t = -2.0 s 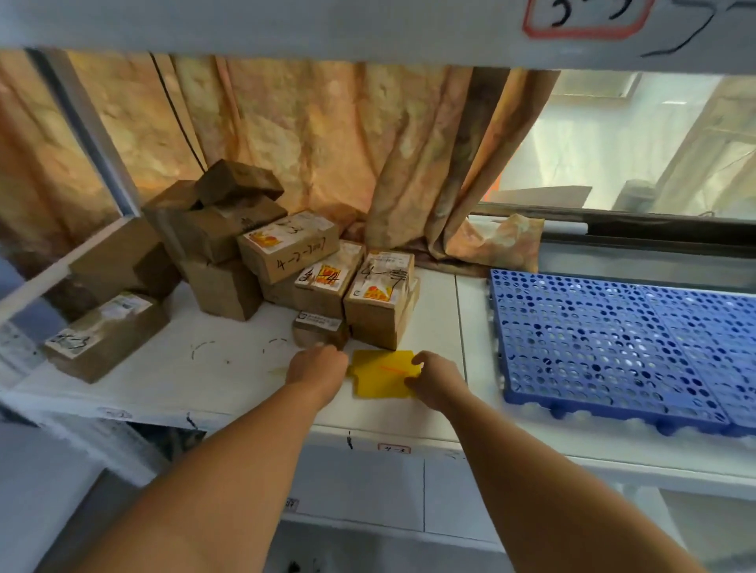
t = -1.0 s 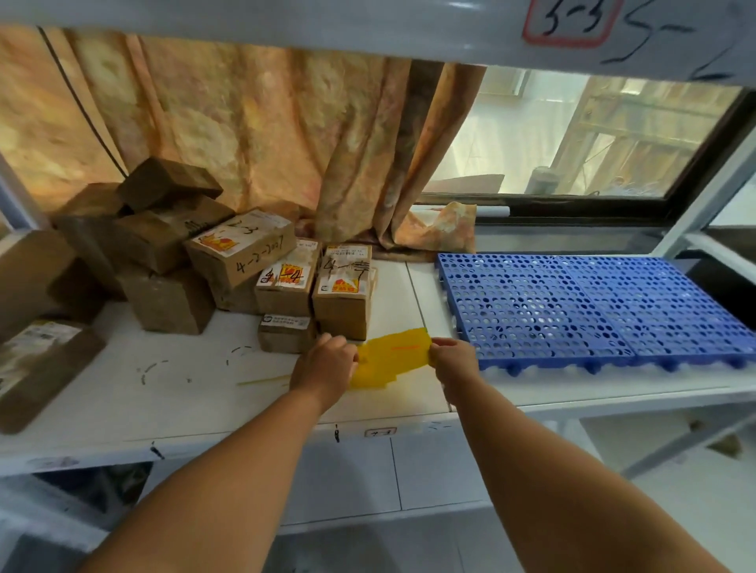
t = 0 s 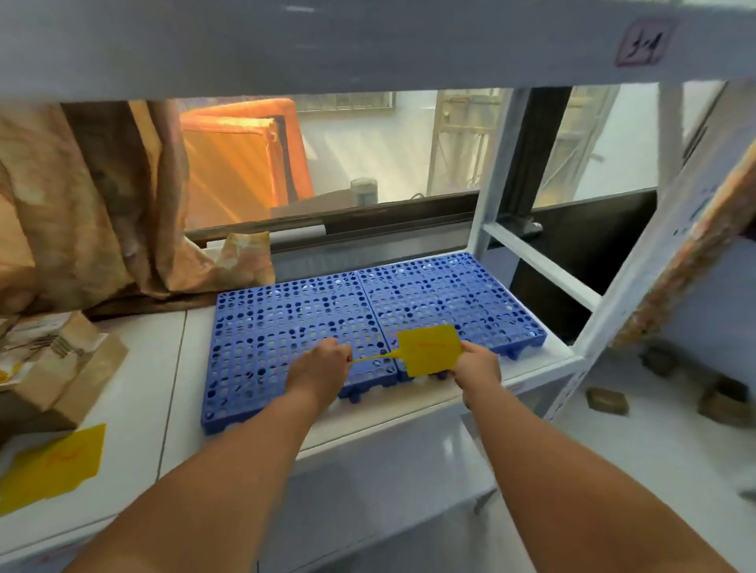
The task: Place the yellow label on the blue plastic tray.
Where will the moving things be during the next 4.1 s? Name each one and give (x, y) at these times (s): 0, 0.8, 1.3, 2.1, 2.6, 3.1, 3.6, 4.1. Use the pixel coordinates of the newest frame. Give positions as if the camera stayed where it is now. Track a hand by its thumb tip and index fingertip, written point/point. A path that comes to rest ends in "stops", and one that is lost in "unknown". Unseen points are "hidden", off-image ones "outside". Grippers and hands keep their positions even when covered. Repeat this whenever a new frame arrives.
yellow plastic label tag: (428, 350) (509, 322) (515, 318) (518, 323) (511, 324) (496, 331) stops
left hand: (344, 353)/(340, 361) (440, 324)/(435, 334) (453, 329)/(444, 326) (447, 336)/(448, 332) (452, 330)/(446, 322) (301, 358)/(295, 351) outside/(10, 485) outside
right hand: (461, 361)/(451, 343) (550, 330)/(545, 323) (536, 321)/(534, 320) (542, 322)/(530, 328) (513, 310)/(510, 293) (374, 334)/(364, 332) (132, 457)/(118, 449) (68, 507)/(49, 483)

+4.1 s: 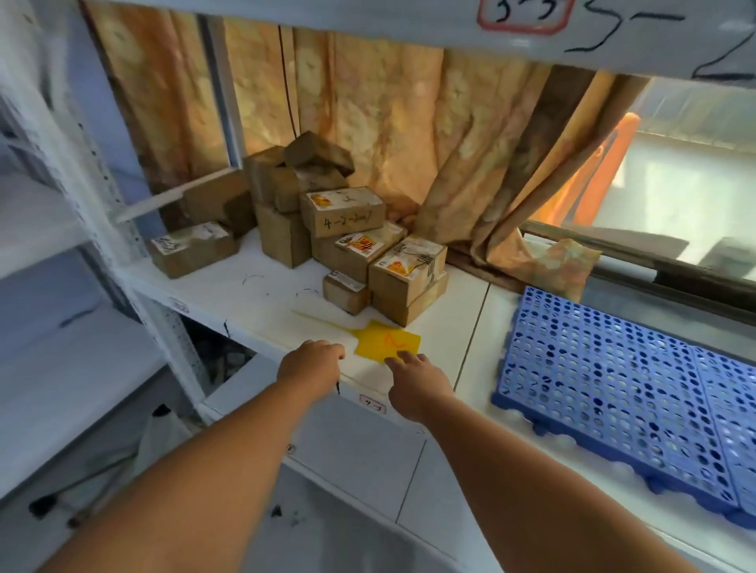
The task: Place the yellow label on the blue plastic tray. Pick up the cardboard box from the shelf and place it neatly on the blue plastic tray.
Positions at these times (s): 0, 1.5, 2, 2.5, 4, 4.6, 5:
yellow plastic label tag: (386, 343) (440, 358) (587, 425) (672, 445) (691, 461) stops
left hand: (329, 357)/(341, 348) (383, 323)/(385, 332) (480, 355)/(486, 363) (563, 393)/(570, 398) (535, 343)/(529, 337) (396, 258)/(405, 251) (387, 260)/(393, 253)
right hand: (397, 384)/(387, 356) (466, 376)/(474, 370) (639, 464)/(633, 452) (739, 483)/(732, 471) (596, 380)/(588, 353) (441, 297)/(434, 283) (418, 270)/(429, 274)

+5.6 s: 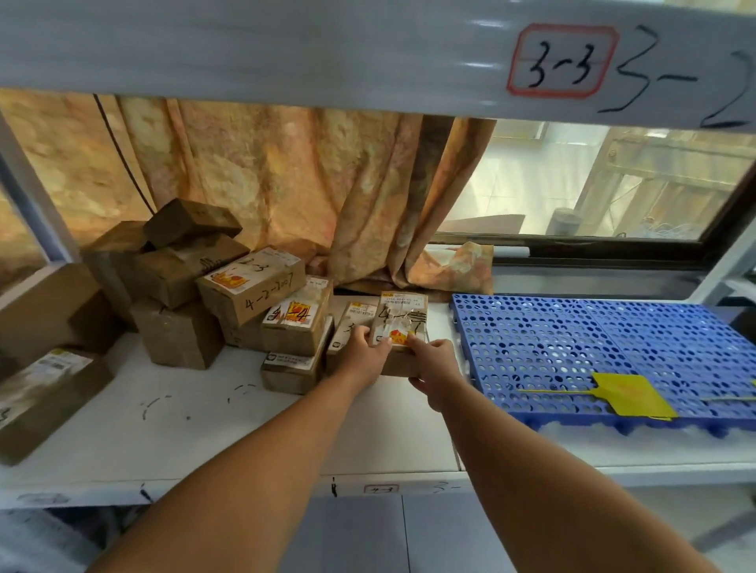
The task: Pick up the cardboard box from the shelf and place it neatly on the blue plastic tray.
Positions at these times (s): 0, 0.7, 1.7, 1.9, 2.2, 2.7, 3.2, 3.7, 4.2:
cardboard box with scribbled label: (399, 331) (531, 334) (433, 361) (425, 365) (425, 358) (426, 359) (442, 323) (561, 312) (616, 314)
cardboard box marked 3-4: (352, 330) (352, 330) (363, 339) (367, 346) (368, 349) (367, 352) (381, 316) (490, 294) (559, 295)
left hand: (390, 335)/(370, 327) (447, 350)/(435, 318) (386, 367)/(364, 336) (398, 375)/(372, 336) (398, 382)/(372, 342) (401, 384)/(369, 342) (415, 353)/(375, 308) (530, 327)/(484, 285) (602, 329)/(550, 291)
right hand: (408, 337)/(419, 345) (556, 334)/(550, 340) (454, 358)/(453, 343) (437, 374)/(429, 343) (402, 385)/(422, 350) (406, 398)/(423, 344) (418, 361)/(445, 311) (544, 343)/(564, 298) (597, 334)/(632, 307)

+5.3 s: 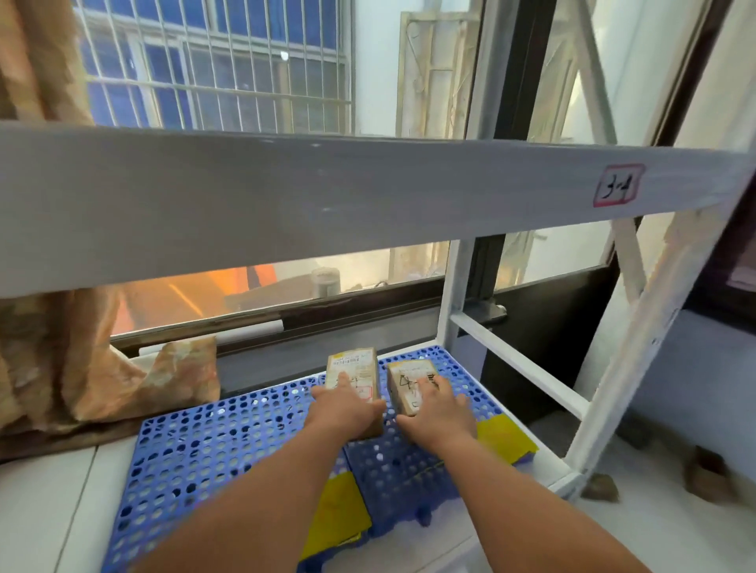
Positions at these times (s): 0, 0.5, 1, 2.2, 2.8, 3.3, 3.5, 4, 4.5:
cardboard box with scribbled label: (412, 386) (448, 371) (445, 362) (440, 356) (440, 357) (439, 354) (440, 353) (450, 354) (450, 354)
cardboard box marked 3-4: (353, 378) (389, 383) (400, 378) (398, 374) (400, 370) (403, 367) (405, 366) (413, 368) (413, 368)
left hand: (379, 399)/(338, 371) (433, 400)/(393, 371) (440, 404)/(402, 362) (429, 399)/(400, 354) (436, 392)/(404, 352) (445, 386)/(414, 349) (444, 382)/(410, 339) (341, 390)/(312, 359) outside
right hand: (393, 413)/(422, 377) (440, 398)/(453, 361) (448, 391)/(448, 350) (452, 388)/(444, 345) (469, 378)/(443, 344) (451, 359)/(442, 346) (460, 360)/(447, 335) (364, 376)/(354, 353) (28, 565)/(50, 495)

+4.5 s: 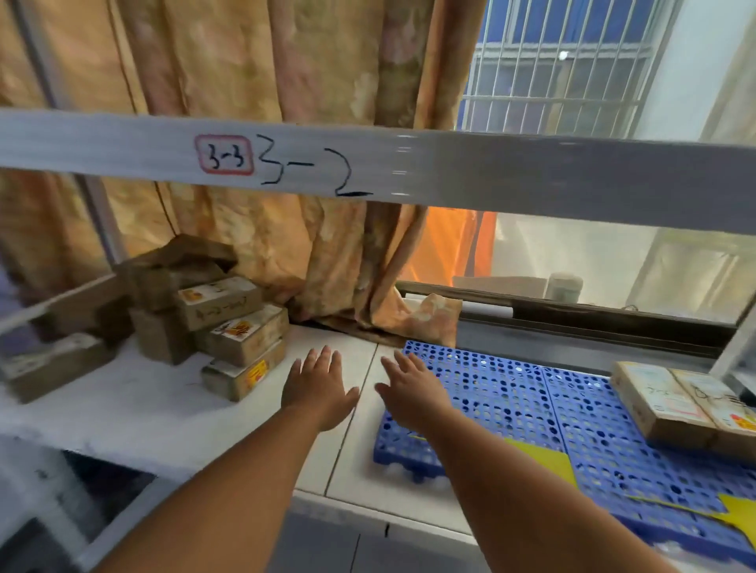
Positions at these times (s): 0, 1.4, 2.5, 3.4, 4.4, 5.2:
cardboard box marked 2-3: (220, 301) (195, 287) (216, 283) (429, 335) (613, 368) (626, 381)
cardboard box with orange sticker: (248, 333) (268, 326) (301, 325) (500, 373) (713, 389) (737, 388)
left hand: (357, 380)/(336, 344) (207, 301)/(200, 283) (242, 310)/(223, 273) (446, 365)/(416, 327) (635, 398)/(575, 360) (658, 413)/(583, 376)
right hand: (376, 380)/(384, 351) (215, 347)/(223, 320) (239, 341)/(272, 307) (449, 389)/(483, 366) (685, 399)/(742, 376) (726, 403)/outside

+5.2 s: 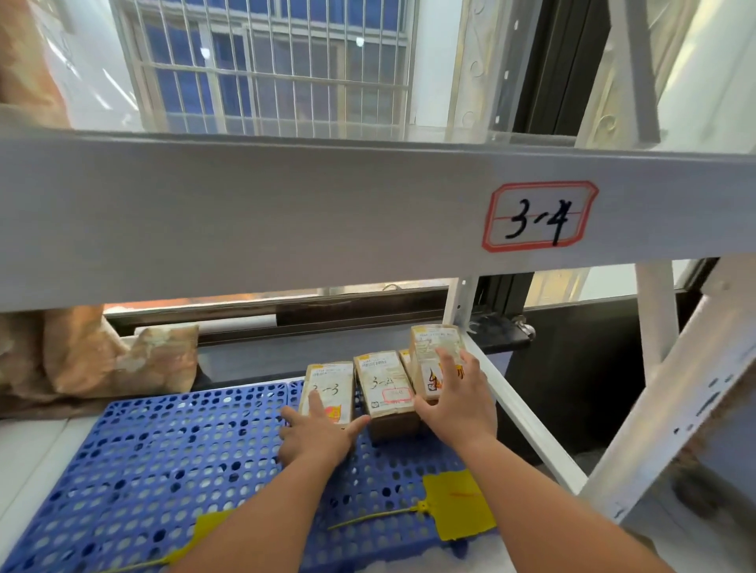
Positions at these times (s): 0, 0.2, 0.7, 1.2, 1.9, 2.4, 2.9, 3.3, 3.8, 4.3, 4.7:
cardboard box marked 2-3: (327, 395) (330, 395) (338, 394) (336, 387) (340, 386) (338, 386) (337, 386) (338, 386) (339, 387) (339, 387) (326, 407)
cardboard box with orange sticker: (438, 359) (436, 350) (455, 348) (445, 354) (440, 352) (441, 355) (431, 350) (437, 337) (437, 356) (439, 357) (437, 376)
left hand: (369, 414)/(309, 390) (369, 433)/(311, 384) (323, 438)/(326, 377) (359, 423)/(359, 371) (388, 420)/(361, 365) (360, 431)/(367, 379) (365, 430)/(368, 381) (367, 428)/(368, 382) (366, 425)/(368, 380) (372, 429)/(368, 366) (281, 410)/(279, 371)
right hand: (412, 390)/(439, 344) (412, 384)/(437, 337) (427, 376)/(447, 341) (422, 381)/(438, 347) (416, 385)/(431, 346) (415, 388)/(430, 347) (411, 380)/(428, 340) (414, 366)/(434, 332) (417, 388)/(434, 345) (416, 375)/(439, 340) (340, 397)/(339, 364)

